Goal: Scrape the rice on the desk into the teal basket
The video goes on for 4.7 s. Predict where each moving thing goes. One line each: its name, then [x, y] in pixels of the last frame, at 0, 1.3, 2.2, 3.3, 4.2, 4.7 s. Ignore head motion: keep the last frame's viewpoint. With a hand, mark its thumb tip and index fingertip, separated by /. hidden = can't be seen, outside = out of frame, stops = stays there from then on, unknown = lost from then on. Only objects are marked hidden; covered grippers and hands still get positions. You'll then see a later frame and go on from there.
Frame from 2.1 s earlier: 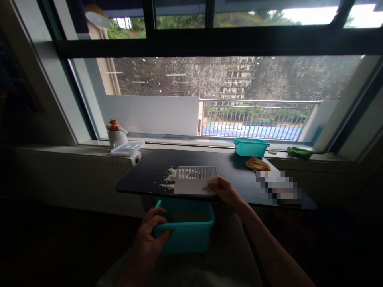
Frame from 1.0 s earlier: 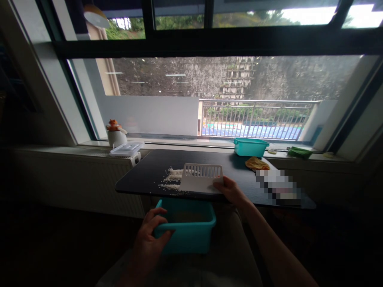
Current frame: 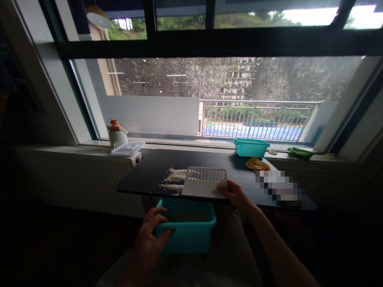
white slotted plastic scraper: [206, 182] [166, 188] [205, 181] [206, 186] [209, 182] [210, 181]
teal plastic basket: [186, 226] [162, 221] [186, 228] stops
left hand: [172, 226]/[168, 229] [148, 222]/[144, 224] [172, 228]/[167, 231] stops
right hand: [218, 188]/[215, 183] [181, 190]/[180, 191] [217, 187]/[214, 184] [219, 191]/[215, 187] [221, 189]/[217, 186] [222, 187]/[219, 185]

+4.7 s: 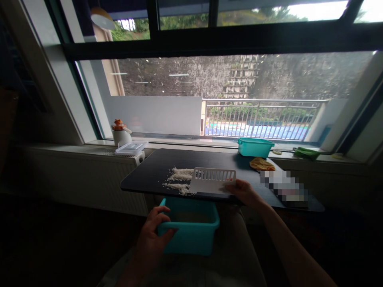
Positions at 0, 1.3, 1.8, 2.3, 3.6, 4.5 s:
white slotted plastic scraper: [214, 181] [207, 182] [223, 178] [220, 175] [222, 179] [220, 181]
right hand: [226, 187]/[223, 185] [219, 188]/[216, 186] [233, 186]/[231, 184] [229, 183]/[227, 182] [234, 188]/[231, 185] [232, 189]/[229, 187]

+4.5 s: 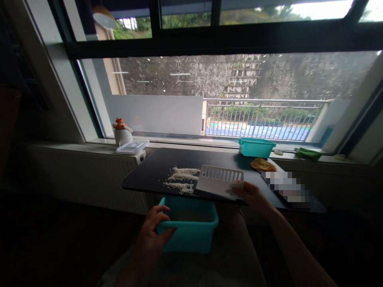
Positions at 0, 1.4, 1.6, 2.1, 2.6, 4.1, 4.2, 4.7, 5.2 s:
white slotted plastic scraper: [220, 180] [216, 184] [219, 175] [215, 178] [218, 179] [213, 180] [214, 181] [214, 183] [204, 179]
right hand: [232, 189]/[229, 187] [230, 191]/[226, 187] [230, 184]/[228, 182] [226, 186]/[223, 184] [228, 187]/[225, 185] [224, 186]/[222, 185] [225, 188]/[222, 186] [226, 189]/[222, 186] [214, 186]/[212, 185]

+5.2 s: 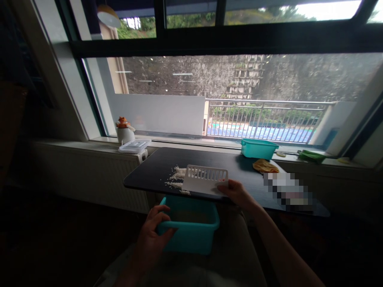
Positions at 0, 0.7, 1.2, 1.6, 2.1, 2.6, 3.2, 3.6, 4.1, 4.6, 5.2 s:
white slotted plastic scraper: [206, 179] [203, 183] [203, 179] [204, 179] [204, 181] [207, 178] [213, 177] [213, 182] [214, 180] [210, 175] [210, 180]
teal plastic basket: [189, 225] [188, 225] [188, 225] [187, 224] [188, 224] [187, 224] [186, 224] [186, 224] [180, 227] [180, 228] [186, 227]
left hand: [175, 225]/[170, 228] [174, 224]/[170, 227] [174, 225]/[170, 228] [173, 224]/[170, 227] [174, 224]/[169, 227] [173, 223]/[169, 227] [173, 223]/[168, 227] [173, 223]/[168, 227] [164, 231]/[161, 233] [161, 243]/[163, 233] [173, 234]/[164, 241]
right hand: [216, 187]/[214, 186] [216, 189]/[213, 187] [214, 186]/[211, 184] [216, 186]/[213, 185] [217, 188]/[213, 186] [218, 186]/[215, 184] [224, 186]/[222, 184] [225, 189]/[222, 186] [224, 189]/[222, 184] [219, 185]/[219, 181] [220, 189]/[218, 184]

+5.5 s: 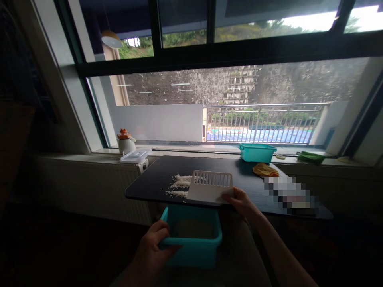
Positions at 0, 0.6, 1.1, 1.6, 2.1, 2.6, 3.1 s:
white slotted plastic scraper: [211, 187] [198, 183] [199, 183] [197, 188] [198, 186] [193, 186] [195, 187]
teal plastic basket: [191, 237] [187, 235] [187, 235] stops
pile of white rice: [181, 186] [175, 185] [176, 186] [175, 187] [176, 187] [172, 187] [172, 188]
right hand: [222, 196]/[219, 191] [208, 190]/[207, 187] [208, 191]/[207, 188] [210, 194]/[206, 191] [210, 193]/[207, 189] [204, 193]/[202, 190] [206, 193]/[203, 189]

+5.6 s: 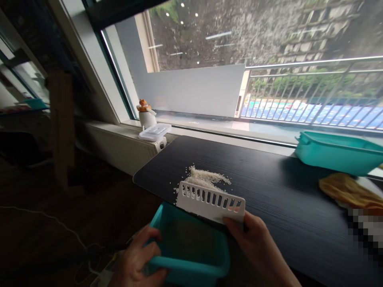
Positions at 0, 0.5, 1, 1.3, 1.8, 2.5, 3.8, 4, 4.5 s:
white slotted plastic scraper: [211, 203] [202, 191] [200, 195] [202, 193] [200, 197] [204, 191] [205, 191] [202, 195] [199, 196]
left hand: [161, 263]/[159, 269] [161, 258]/[159, 266] [164, 256]/[159, 266] [166, 257]/[158, 267] [165, 256]/[159, 266] [168, 256]/[163, 262] stops
right hand: [227, 218]/[221, 217] [215, 206]/[212, 198] [216, 210]/[211, 201] [215, 209]/[211, 200] [214, 212]/[209, 203] [218, 209]/[213, 199] [218, 209]/[213, 200] [216, 212]/[212, 202] [214, 214]/[210, 208]

